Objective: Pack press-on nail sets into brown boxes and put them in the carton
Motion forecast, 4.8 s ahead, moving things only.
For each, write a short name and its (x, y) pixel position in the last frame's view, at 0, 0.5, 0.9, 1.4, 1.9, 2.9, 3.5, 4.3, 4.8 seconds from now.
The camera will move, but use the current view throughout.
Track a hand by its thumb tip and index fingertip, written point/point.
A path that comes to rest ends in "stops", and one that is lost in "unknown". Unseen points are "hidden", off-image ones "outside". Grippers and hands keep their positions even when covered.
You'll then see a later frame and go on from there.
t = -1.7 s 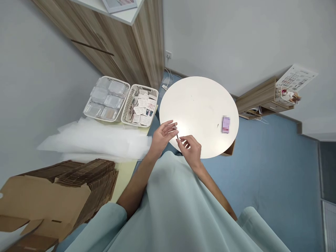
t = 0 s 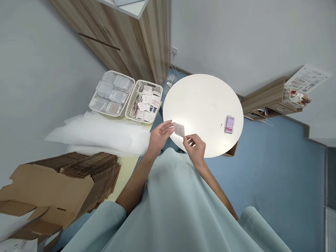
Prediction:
card of purple press-on nails: (179, 130) (183, 136) (186, 136) (196, 135) (196, 145) (177, 131) stops
left hand: (176, 128)/(172, 121) (181, 131)/(179, 126) (190, 132)/(186, 126) (205, 136)/(198, 130) (207, 141)/(202, 139) (167, 129)/(168, 125) (125, 115)/(125, 110) (118, 114)/(113, 105) (118, 112)/(113, 105)
right hand: (185, 137)/(184, 141) (192, 133)/(186, 142) (197, 138)/(192, 135) (205, 144)/(210, 130) (205, 141)/(203, 142) (180, 135)/(182, 135) (158, 123)/(161, 123) (151, 124)/(154, 124) (155, 125)/(158, 125)

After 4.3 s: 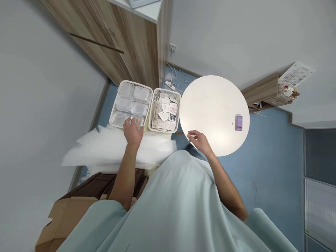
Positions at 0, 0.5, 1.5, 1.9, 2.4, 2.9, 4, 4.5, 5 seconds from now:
small clear hinged plastic case: (136, 122) (137, 121) (210, 135) (223, 138) (228, 145) (225, 146) (223, 137) (213, 134) (198, 139)
left hand: (144, 126)/(137, 117) (143, 125)/(136, 117) (215, 144)/(207, 125) (230, 146)/(223, 130) (236, 153)/(230, 138) (232, 155)/(224, 139) (223, 136)/(219, 134) (215, 131)/(213, 130) (197, 135)/(196, 133)
right hand: (188, 135)/(187, 134) (192, 136)/(191, 134) (215, 141)/(207, 130) (229, 144)/(221, 131) (233, 152)/(226, 138) (231, 153)/(224, 140) (230, 143)/(229, 133) (218, 149)/(211, 146) (201, 133)/(201, 129)

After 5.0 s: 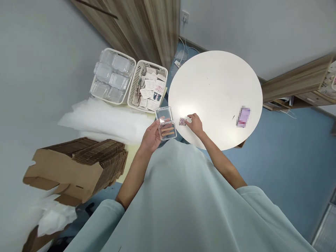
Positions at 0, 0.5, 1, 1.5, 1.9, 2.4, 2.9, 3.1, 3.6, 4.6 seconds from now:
card of purple press-on nails: (183, 122) (182, 122) (198, 121) (184, 136) (185, 137) (185, 138) (186, 140) (187, 139) (187, 133) (185, 126)
small clear hinged plastic case: (166, 125) (164, 131) (176, 127) (184, 129) (185, 130) (186, 132) (187, 134) (188, 137) (187, 133) (185, 126)
left hand: (161, 120)/(164, 118) (158, 128)/(162, 124) (171, 123)/(176, 121) (179, 124)/(185, 121) (181, 126)/(186, 122) (182, 128)/(187, 124) (182, 130)/(188, 126) (182, 125)/(189, 124) (185, 127)/(189, 122) (180, 128)/(177, 124)
right hand: (185, 121)/(187, 117) (185, 123)/(185, 120) (203, 122)/(205, 122) (190, 136)/(192, 133) (190, 136)/(189, 132) (198, 123)/(197, 123) (201, 117)/(195, 119) (201, 129)/(195, 127) (193, 142)/(196, 138) (187, 130)/(188, 136)

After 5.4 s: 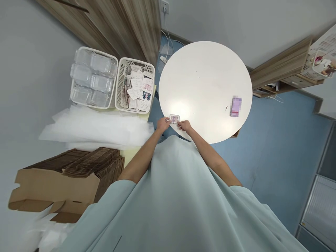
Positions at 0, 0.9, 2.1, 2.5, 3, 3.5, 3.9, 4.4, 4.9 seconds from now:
white foam wrapping sheet: hidden (100, 130) (138, 120) (188, 119) (200, 119) (201, 115) (198, 116) stops
left hand: (171, 121)/(170, 119) (121, 140)/(111, 134) (159, 139)/(156, 133) (186, 119)/(181, 116) (201, 123)/(196, 121) (199, 118)/(198, 120) (196, 122)/(193, 120) (186, 118)/(184, 115) (178, 120)/(178, 113)
right hand: (177, 122)/(178, 125) (141, 137)/(142, 137) (152, 121)/(154, 123) (197, 118)/(196, 121) (205, 120)/(204, 120) (201, 121)/(200, 122) (199, 121)/(198, 121) (207, 121)/(206, 122) (210, 119)/(209, 120)

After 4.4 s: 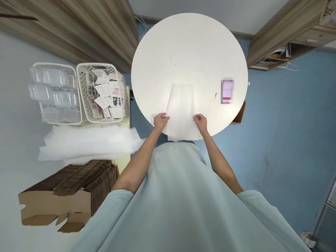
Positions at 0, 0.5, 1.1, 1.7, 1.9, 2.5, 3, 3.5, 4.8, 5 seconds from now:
card of purple press-on nails: (159, 119) (160, 117) (169, 119) (187, 124) (187, 124) (187, 124) hidden hidden hidden hidden
small clear hinged plastic case: (154, 119) (159, 117) (169, 119) (187, 124) (187, 124) (187, 124) hidden hidden hidden hidden
white foam wrapping sheet: (181, 112) (184, 109) (191, 109) (194, 110) (194, 109) (194, 107) (188, 106) stops
left hand: (169, 117)/(167, 114) (161, 120)/(160, 113) (168, 124)/(167, 114) (185, 129)/(189, 120) (185, 129)/(188, 120) (184, 129)/(187, 120) (179, 122)/(180, 123) (180, 123)/(180, 124) (183, 130)/(189, 124) (182, 131)/(188, 125)
right hand: (194, 116)/(194, 117) (198, 113)/(198, 114) (205, 117)/(206, 116) (206, 117)/(206, 114) (204, 120)/(206, 118) (194, 127)/(193, 129) (182, 127)/(182, 129) (185, 126)/(186, 127) (188, 124)/(190, 126) (191, 124)/(192, 124)

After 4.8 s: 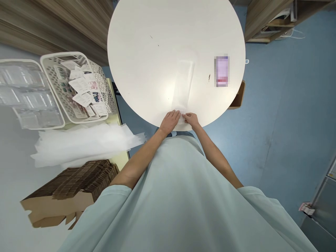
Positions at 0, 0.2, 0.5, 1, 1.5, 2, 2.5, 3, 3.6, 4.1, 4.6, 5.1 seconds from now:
white foam wrapping sheet: (182, 94) (180, 92) (180, 94) (176, 92) (176, 91) (175, 91) (176, 104) (175, 99) (176, 102) (177, 112) (172, 106) (173, 111)
left hand: (177, 121)/(182, 114) (175, 122)/(182, 114) (175, 122)/(181, 115) (175, 112)/(174, 109) (172, 108)/(168, 99) (176, 115)/(178, 104) (175, 122)/(177, 115) (174, 110)/(172, 114) (173, 117)/(177, 108) (174, 123)/(175, 117) (172, 110)/(168, 108) (169, 117)/(164, 113)
right hand: (182, 114)/(184, 116) (185, 114)/(186, 113) (188, 119)/(182, 113) (184, 110)/(183, 109) (184, 106)/(184, 104) (181, 112)/(177, 104) (178, 122)/(177, 115) (178, 110)/(180, 102) (181, 116)/(177, 108) (179, 123)/(177, 117) (178, 108)/(174, 100) (177, 113)/(179, 112)

